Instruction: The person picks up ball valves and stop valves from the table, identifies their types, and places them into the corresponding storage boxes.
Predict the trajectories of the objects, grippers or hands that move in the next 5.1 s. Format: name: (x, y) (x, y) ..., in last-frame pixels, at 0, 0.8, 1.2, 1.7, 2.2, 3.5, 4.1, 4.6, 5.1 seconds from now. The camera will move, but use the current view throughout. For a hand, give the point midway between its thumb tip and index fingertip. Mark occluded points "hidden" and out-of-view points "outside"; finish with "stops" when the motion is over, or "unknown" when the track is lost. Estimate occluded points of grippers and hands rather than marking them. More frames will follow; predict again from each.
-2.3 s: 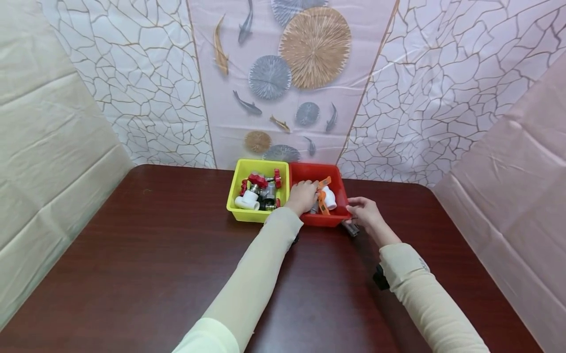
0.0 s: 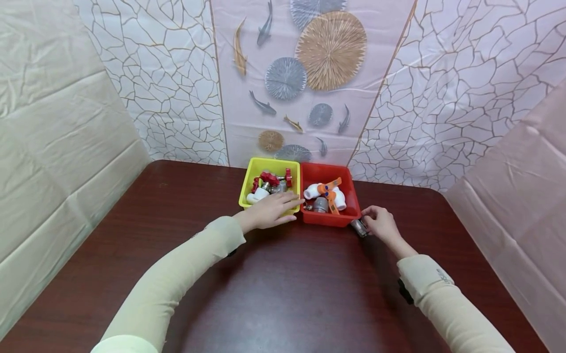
metal ball valve with blue handle: (360, 227) (360, 223) (357, 223) (356, 222) (360, 220) (370, 202) (365, 192) (352, 189) (343, 192)
right hand: (368, 214) (361, 218) (354, 220) (353, 223) (356, 220) (369, 205) (364, 194) (352, 190) (343, 190)

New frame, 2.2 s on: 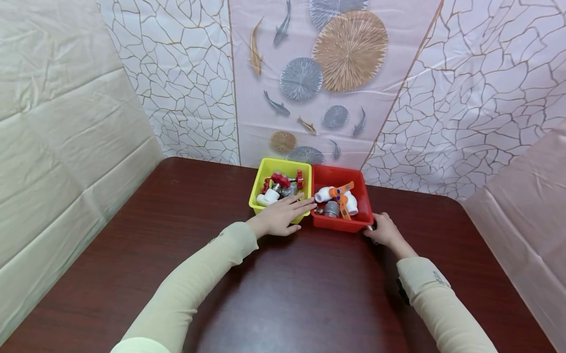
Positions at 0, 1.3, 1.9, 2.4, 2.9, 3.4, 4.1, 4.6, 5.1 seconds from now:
metal ball valve with blue handle: (372, 226) (384, 208) (380, 198) (366, 194) (356, 196) (352, 196) (350, 198) stops
right hand: (368, 225) (382, 210) (378, 199) (365, 195) (356, 194) (354, 196) (350, 200) stops

